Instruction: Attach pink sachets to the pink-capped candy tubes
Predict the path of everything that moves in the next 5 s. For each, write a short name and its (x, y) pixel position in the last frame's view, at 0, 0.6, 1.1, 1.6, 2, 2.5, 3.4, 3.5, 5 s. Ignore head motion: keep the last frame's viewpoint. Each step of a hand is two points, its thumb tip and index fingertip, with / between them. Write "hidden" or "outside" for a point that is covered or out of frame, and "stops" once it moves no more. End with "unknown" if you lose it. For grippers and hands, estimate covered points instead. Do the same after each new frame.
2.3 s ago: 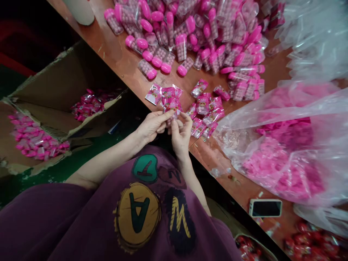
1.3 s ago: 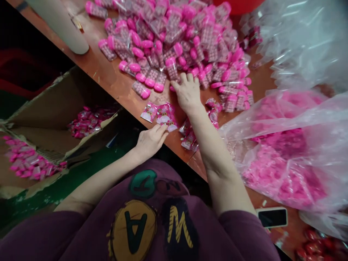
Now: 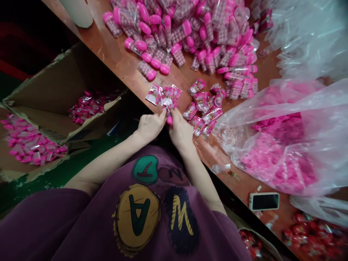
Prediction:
pink-capped candy tube: (170, 120) (168, 136) (176, 146) (192, 129) (190, 127) (191, 129) (184, 131) stops
pink printed sachet: (167, 104) (171, 120) (172, 127) (174, 119) (173, 115) stops
left hand: (166, 118)/(164, 110) (163, 119)/(158, 127) (174, 126)/(168, 133) (179, 122)/(172, 128) (181, 114)/(172, 123) (176, 112)/(171, 120) (180, 112)/(171, 125) stops
right hand: (173, 119)/(171, 109) (170, 132)/(169, 127) (176, 138)/(173, 132) (180, 122)/(181, 125) (181, 116)/(180, 126) (196, 115)/(183, 123) (187, 125)/(181, 120) (184, 125)/(184, 117) (177, 130)/(186, 125)

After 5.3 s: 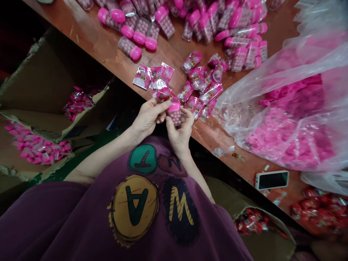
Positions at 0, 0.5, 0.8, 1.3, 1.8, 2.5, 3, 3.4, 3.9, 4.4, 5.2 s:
pink-capped candy tube: (175, 114) (173, 114) (172, 112) (172, 105) (174, 104) hidden hidden hidden hidden hidden hidden
pink printed sachet: (165, 96) (166, 97) (167, 97) (171, 100) (174, 101) hidden hidden hidden hidden hidden hidden
pink printed sachet: hidden hidden hidden hidden (163, 97) (163, 97) (159, 109) (176, 92) (174, 82) (172, 78) (167, 93)
pink-capped candy tube: hidden hidden hidden hidden hidden hidden hidden hidden (246, 54) (217, 89) (183, 109)
left hand: (174, 100)/(167, 105) (178, 101)/(167, 113) (177, 98)/(167, 113) (179, 106)/(171, 118) (183, 108)/(171, 119) (164, 103)/(160, 116) (163, 107)/(161, 115) (180, 92)/(172, 100) (179, 86)/(167, 94) (175, 80)/(163, 89) (172, 88)/(166, 101)
right hand: (167, 118)/(180, 108) (165, 118)/(177, 106) (173, 115)/(174, 104) (174, 113)/(176, 101) (173, 115)/(171, 107) (181, 106)/(196, 93) (166, 115)/(160, 113) (176, 101)/(174, 103) (245, 55)/(249, 50) (227, 78)/(211, 87) (190, 103)/(181, 105)

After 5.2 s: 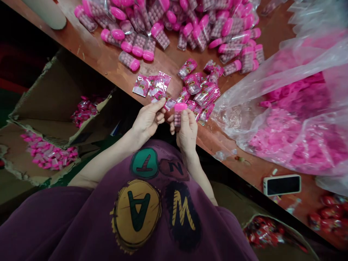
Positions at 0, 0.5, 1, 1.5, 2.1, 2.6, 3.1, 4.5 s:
pink printed sachet: (163, 100) (166, 101) (165, 104) (176, 105) hidden hidden hidden hidden
pink-capped candy tube: (179, 114) (172, 118) (170, 115) (177, 108) hidden hidden hidden hidden
pink printed sachet: hidden hidden hidden (156, 95) (152, 96) (154, 104) (163, 111) (169, 76)
left hand: (168, 95)/(163, 107) (175, 101)/(167, 115) (175, 108)/(168, 116) (184, 113)/(177, 125) (151, 102)/(148, 113) (155, 102)/(150, 113) (166, 107)/(161, 120) (171, 79)/(163, 87)
right hand: (185, 108)/(178, 110) (175, 113)/(176, 106) (170, 119)/(173, 108) (184, 113)/(183, 101) (153, 113)/(153, 105) (160, 120)/(158, 121) (172, 119)/(167, 114) unknown

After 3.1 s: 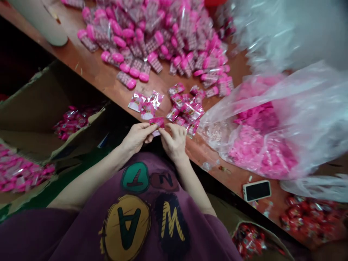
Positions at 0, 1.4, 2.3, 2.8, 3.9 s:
pink printed sachet: (157, 125) (164, 98) (152, 109) (154, 112) (159, 115)
pink-capped candy tube: hidden hidden (171, 122) (171, 124) (167, 131)
left hand: (160, 122)/(155, 133) (166, 99)/(158, 105) (154, 107)/(149, 113) (159, 109)/(155, 117) (168, 120)/(163, 127)

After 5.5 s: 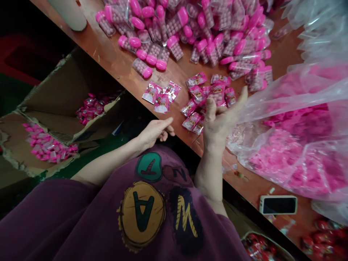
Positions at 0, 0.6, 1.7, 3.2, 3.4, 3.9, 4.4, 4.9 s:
pink printed sachet: (162, 104) (161, 109) (174, 108) (167, 112) (167, 112) (170, 110) stops
pink-capped candy tube: hidden hidden (259, 75) (181, 125) (177, 126) (174, 128) (175, 124) (176, 123)
left hand: (173, 116)/(172, 129) (157, 101)/(153, 115) (182, 110)/(173, 117) (170, 106)/(166, 116) (170, 106)/(167, 117) (176, 109)/(171, 122) (179, 111)/(170, 123) (179, 111)/(173, 122)
right hand: (206, 102)/(221, 87) (162, 121)/(159, 118) (260, 76)/(265, 73) (177, 127)/(184, 115) (173, 128)/(181, 116) (172, 128)/(175, 121) (173, 130)/(180, 120) (178, 129)/(181, 124)

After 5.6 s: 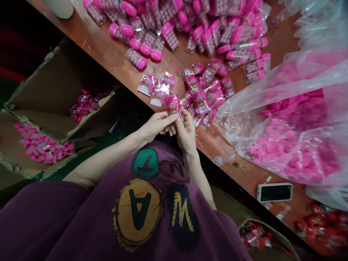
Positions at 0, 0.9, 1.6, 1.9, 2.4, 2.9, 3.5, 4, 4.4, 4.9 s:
pink printed sachet: (158, 97) (157, 108) (175, 97) (173, 94) (170, 88) (164, 94) (162, 95) (164, 98) (164, 99) (166, 103)
pink-capped candy tube: hidden hidden (264, 63) (245, 76) (200, 105) (180, 112) (176, 114) (175, 114) (171, 117) (170, 116)
left hand: (181, 112)/(175, 123) (159, 107)/(156, 116) (179, 99)/(169, 104) (176, 96)/(168, 102) (171, 91)/(164, 99) (168, 94)/(159, 102) (165, 96)/(158, 104) (166, 98)/(161, 107) (172, 106)/(168, 108) (175, 105)/(170, 115)
right hand: (176, 116)/(178, 109) (159, 119)/(155, 115) (264, 68)/(262, 68) unknown

